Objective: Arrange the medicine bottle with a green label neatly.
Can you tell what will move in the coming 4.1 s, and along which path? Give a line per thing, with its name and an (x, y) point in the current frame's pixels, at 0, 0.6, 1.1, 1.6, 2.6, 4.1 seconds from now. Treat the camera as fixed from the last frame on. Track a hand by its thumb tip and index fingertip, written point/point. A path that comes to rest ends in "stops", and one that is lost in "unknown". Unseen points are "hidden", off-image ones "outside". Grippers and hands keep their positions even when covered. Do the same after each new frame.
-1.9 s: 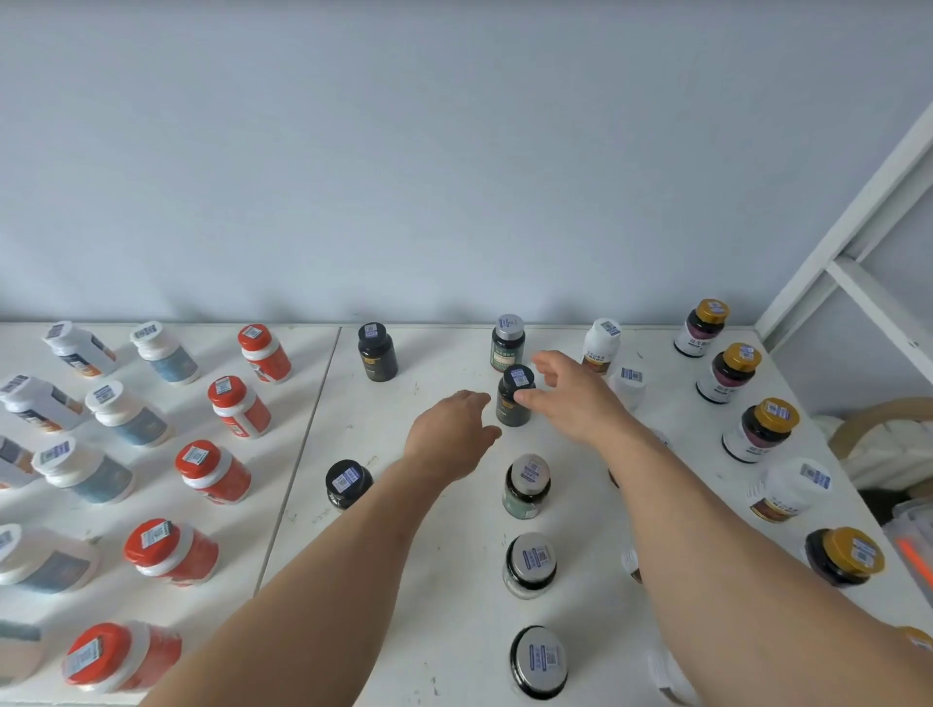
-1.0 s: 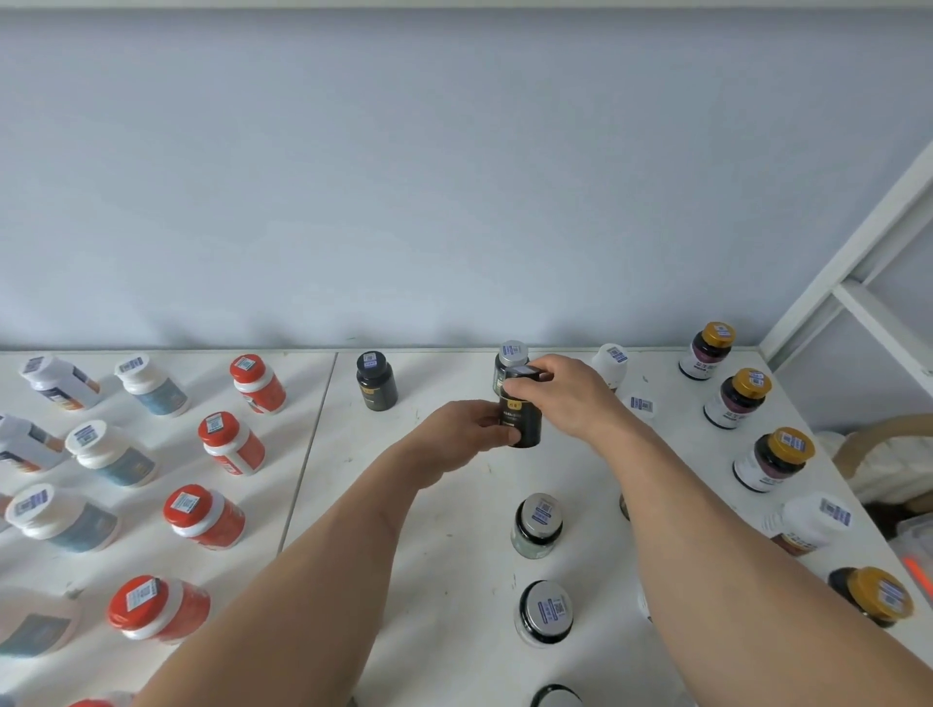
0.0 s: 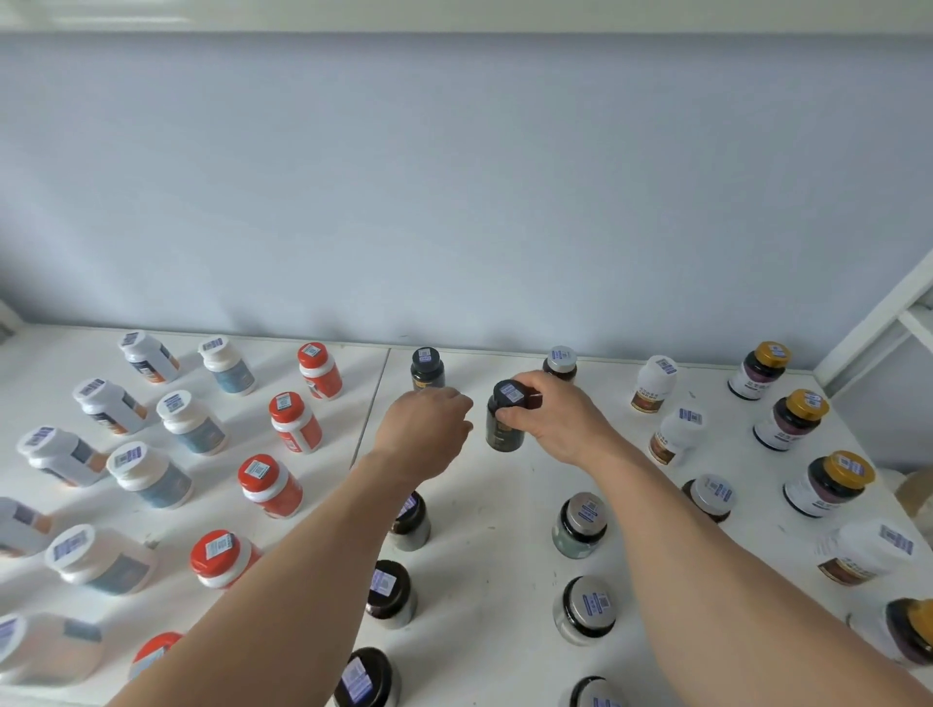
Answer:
black bottle with black cap: (507, 417) (419, 430) (412, 436) stops
left hand: (470, 415)/(465, 404) (392, 417)/(395, 403) (382, 413)/(388, 397) (436, 386)/(435, 381) (563, 395)/(546, 373) (537, 393)/(527, 388)
right hand: (498, 412)/(504, 389) (406, 427)/(417, 402) (400, 434)/(411, 410) (472, 393)/(489, 365) (559, 357)/(565, 350) (551, 382)/(562, 352)

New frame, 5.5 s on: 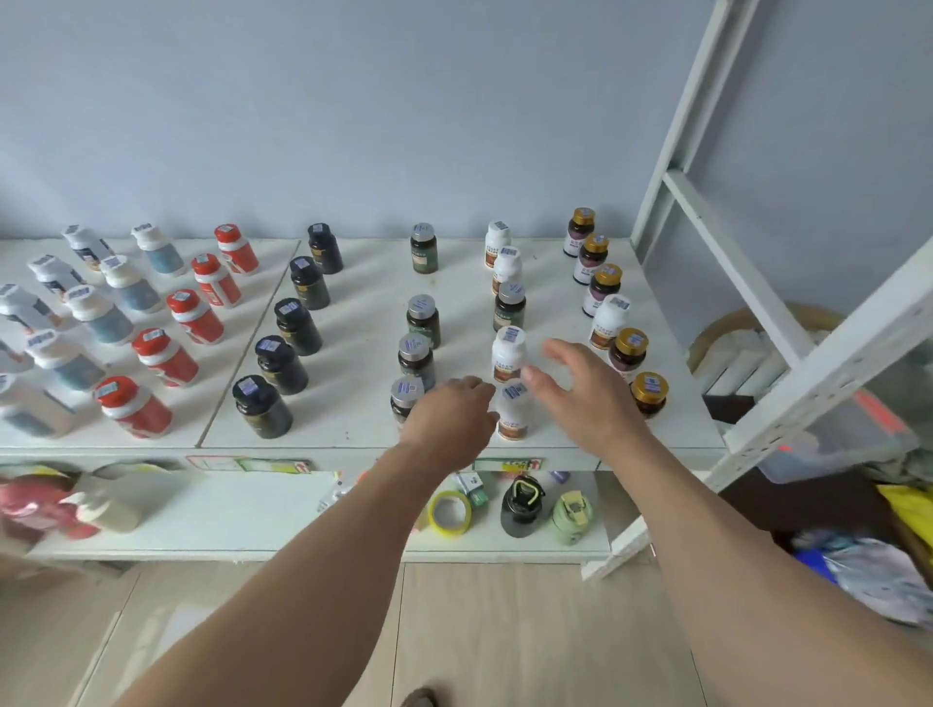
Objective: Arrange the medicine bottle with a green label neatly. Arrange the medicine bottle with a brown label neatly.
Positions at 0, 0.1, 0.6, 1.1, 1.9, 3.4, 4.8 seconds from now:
white bottle with brown label: (509, 353) (509, 353) (509, 353) (509, 353) (509, 353) (509, 353) (514, 329)
left hand: (495, 406)/(486, 391) (498, 433)/(490, 412) (500, 468)/(470, 428) (498, 461)/(470, 432) (519, 437)/(506, 422) (485, 413)/(485, 386) (516, 332)/(513, 328)
right hand: (528, 366)/(544, 340) (533, 400)/(555, 366) (521, 466)/(540, 430) (531, 465)/(541, 430) (508, 404)/(513, 375) (500, 402)/(509, 373) (506, 289)/(518, 284)

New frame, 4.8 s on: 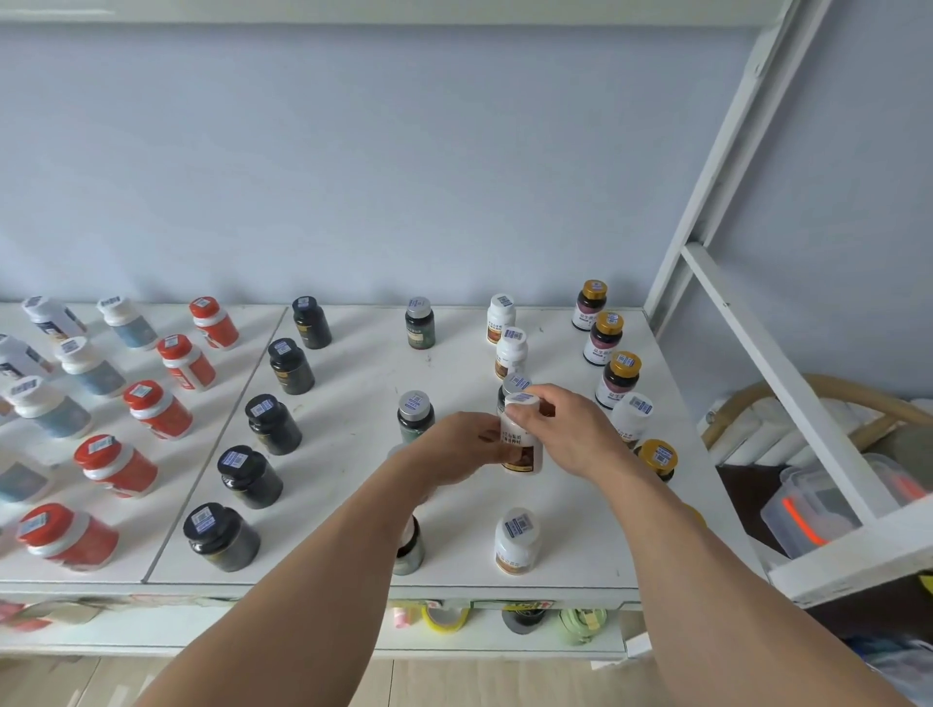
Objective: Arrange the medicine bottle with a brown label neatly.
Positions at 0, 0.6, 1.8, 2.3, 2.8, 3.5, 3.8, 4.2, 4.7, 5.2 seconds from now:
green-label bottle with silver cap: (514, 402) (514, 402) (511, 379) (515, 366) (502, 360) (415, 356) (410, 356) (414, 352) (418, 346) (418, 346)
white bottle with brown label: (520, 434) (513, 459) (512, 475) stops
white bottle with brown label: (510, 351) (510, 351) (510, 351) (510, 351) (510, 351) (510, 351) (510, 351) (511, 351) (511, 352) (512, 332)
left hand: (523, 450)/(519, 439) (489, 450)/(487, 420) (508, 394)/(498, 367) (509, 383)/(509, 368) (481, 377)/(476, 351) (398, 357)/(392, 357) (398, 352)/(394, 350) (433, 324)/(429, 321) (494, 353)/(488, 328) (508, 356)/(509, 345)
right hand: (512, 400)/(525, 385) (505, 452)/(512, 418) (510, 351)/(515, 335) (505, 334)/(519, 325) (496, 341)/(506, 328) (409, 353)/(418, 338) (406, 358)/(414, 339) (456, 320)/(465, 302) (502, 345)/(511, 330) (509, 308)/(509, 297)

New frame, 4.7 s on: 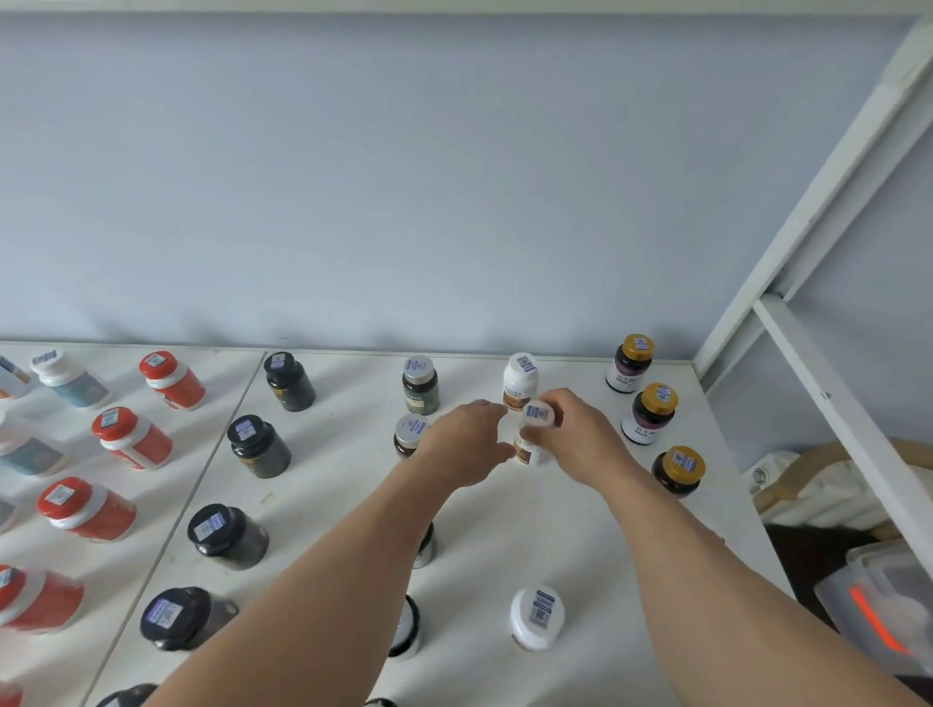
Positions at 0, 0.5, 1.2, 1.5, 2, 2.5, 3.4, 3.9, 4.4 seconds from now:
white bottle with brown label: (534, 433) (536, 412) (530, 442) (532, 450) stops
left hand: (513, 441)/(504, 401) (531, 449)/(531, 430) (508, 441)/(503, 420) (503, 437)/(497, 414) (502, 391)/(488, 382) (525, 389)/(516, 377) (502, 394)/(491, 382) (510, 380)/(501, 375) (571, 461)/(554, 445)
right hand: (522, 429)/(535, 405) (533, 389)/(533, 370) (519, 436)/(531, 410) (526, 442)/(536, 403) (514, 381)/(524, 356) (519, 348)/(528, 336) (517, 378)/(528, 361) (541, 376)/(546, 355) (601, 465)/(605, 433)

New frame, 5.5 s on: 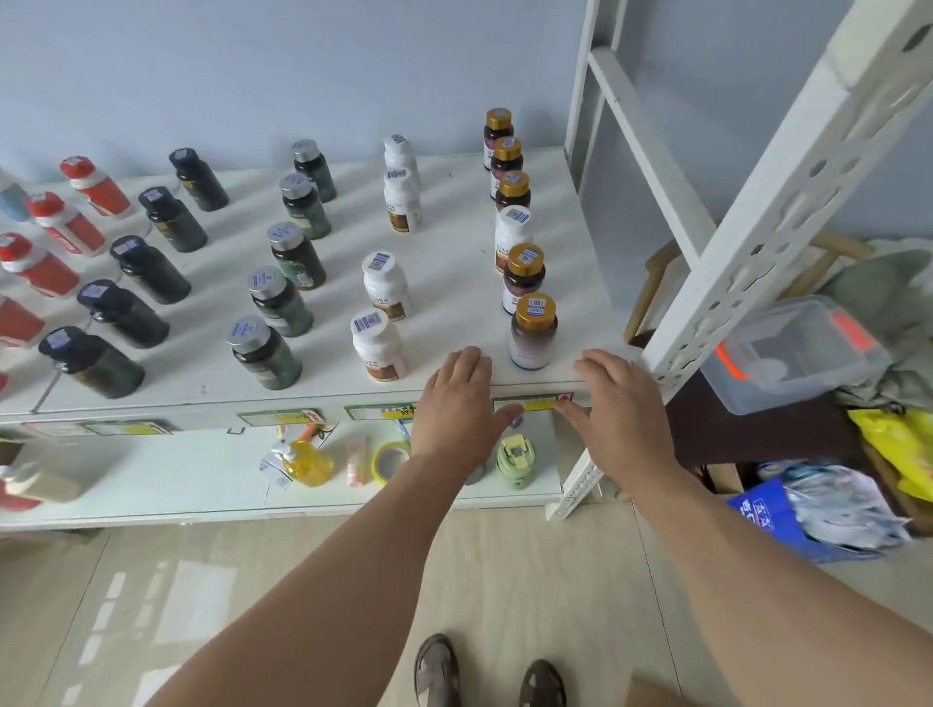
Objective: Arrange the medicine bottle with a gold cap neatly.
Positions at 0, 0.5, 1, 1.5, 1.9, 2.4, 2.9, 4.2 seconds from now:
dark bottle with gold cap: (532, 331) (532, 331) (532, 331) (523, 334) (528, 314) (545, 305) (541, 326) (535, 335)
dark bottle with gold cap: (522, 277) (522, 277) (522, 277) (522, 277) (522, 277) (522, 277) (522, 277) (525, 255)
left hand: (519, 399)/(486, 354) (514, 396)/(481, 365) (521, 383)/(486, 348) (516, 367)/(504, 327) (521, 347)/(522, 322) (539, 336)/(535, 311) (531, 341)/(523, 310) (525, 271)/(520, 259)
right hand: (561, 407)/(581, 372) (560, 402)/(579, 372) (542, 325)/(565, 286) (505, 309)/(524, 286) (509, 275)/(531, 265) (530, 265)/(545, 264) (531, 311)/(537, 291) (511, 216)/(527, 212)

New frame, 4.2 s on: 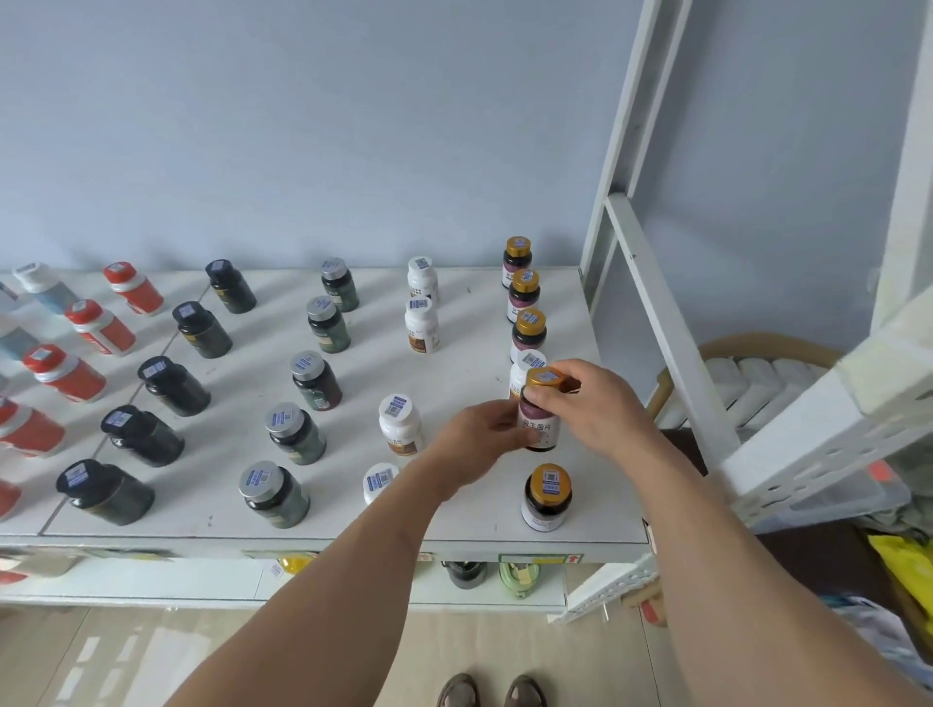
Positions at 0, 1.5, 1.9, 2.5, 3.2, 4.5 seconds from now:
white bottle with brown label: (526, 367) (526, 367) (527, 376) (527, 344) (517, 342) (408, 368)
dark bottle with gold cap: (539, 410) (539, 430) stops
left hand: (539, 434)/(535, 413) (514, 412)/(512, 381) (508, 385)/(498, 348) (524, 360)/(522, 347) (490, 351)/(489, 326) (380, 330)/(382, 326)
right hand: (528, 384)/(543, 370) (527, 391)/(553, 362) (511, 375)/(528, 353) (521, 314)/(527, 313) (508, 324)/(517, 312) (396, 359)/(412, 341)

